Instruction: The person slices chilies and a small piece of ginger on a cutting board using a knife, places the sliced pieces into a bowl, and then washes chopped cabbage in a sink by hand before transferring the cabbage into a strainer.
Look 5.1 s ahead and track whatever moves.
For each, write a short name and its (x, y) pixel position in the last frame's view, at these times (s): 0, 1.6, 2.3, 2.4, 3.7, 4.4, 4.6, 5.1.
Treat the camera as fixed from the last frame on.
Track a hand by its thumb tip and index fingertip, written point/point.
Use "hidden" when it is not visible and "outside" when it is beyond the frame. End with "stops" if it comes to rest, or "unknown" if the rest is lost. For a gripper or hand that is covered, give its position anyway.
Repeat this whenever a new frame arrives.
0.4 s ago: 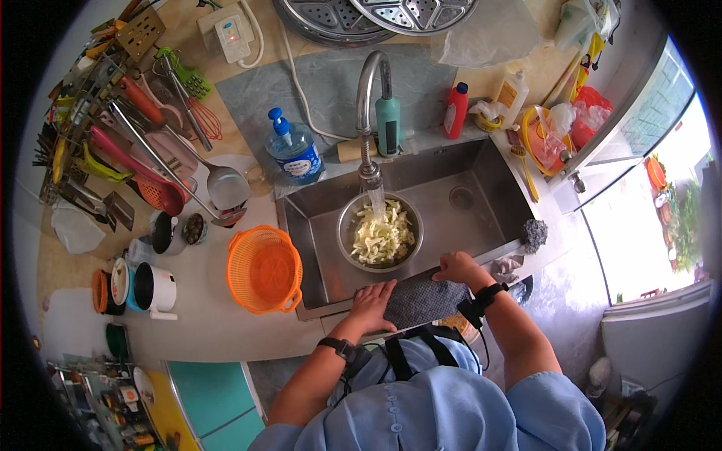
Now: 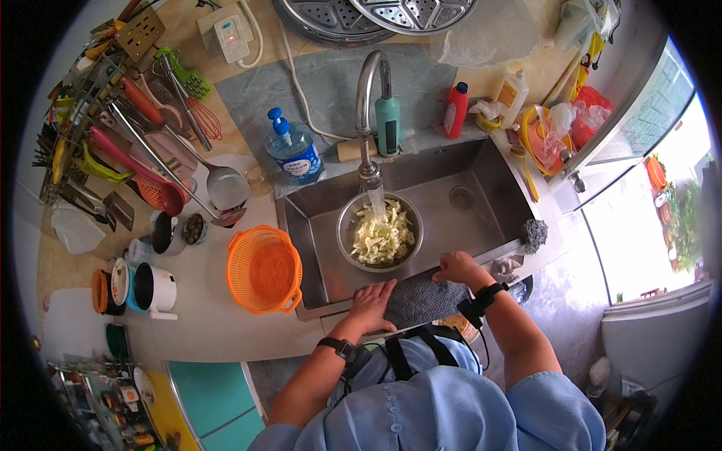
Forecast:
right hand: (434, 279)/(445, 270) (391, 267)/(370, 261) (394, 258)/(374, 246) (399, 258)/(379, 246) (380, 255)/(371, 252) (415, 268)/(396, 256) (383, 262)/(362, 255) (378, 261)/(359, 249)

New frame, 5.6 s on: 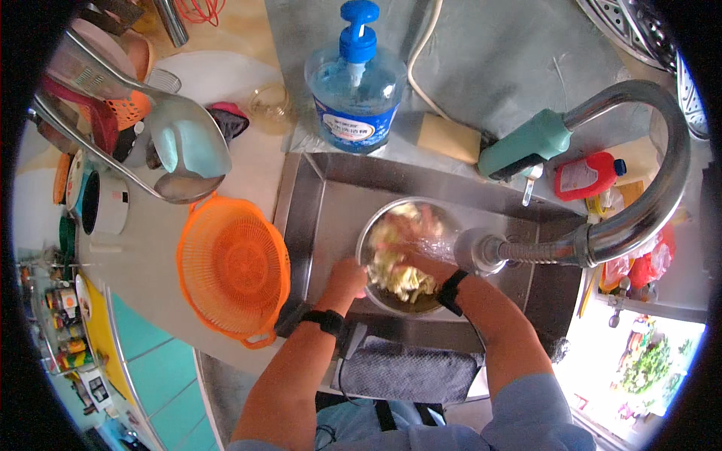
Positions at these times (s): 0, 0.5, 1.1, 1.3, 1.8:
right hand: (383, 265)/(378, 231) (397, 260)/(386, 241) (408, 280)/(410, 257) (397, 308)/(380, 287) (398, 301)/(374, 282)

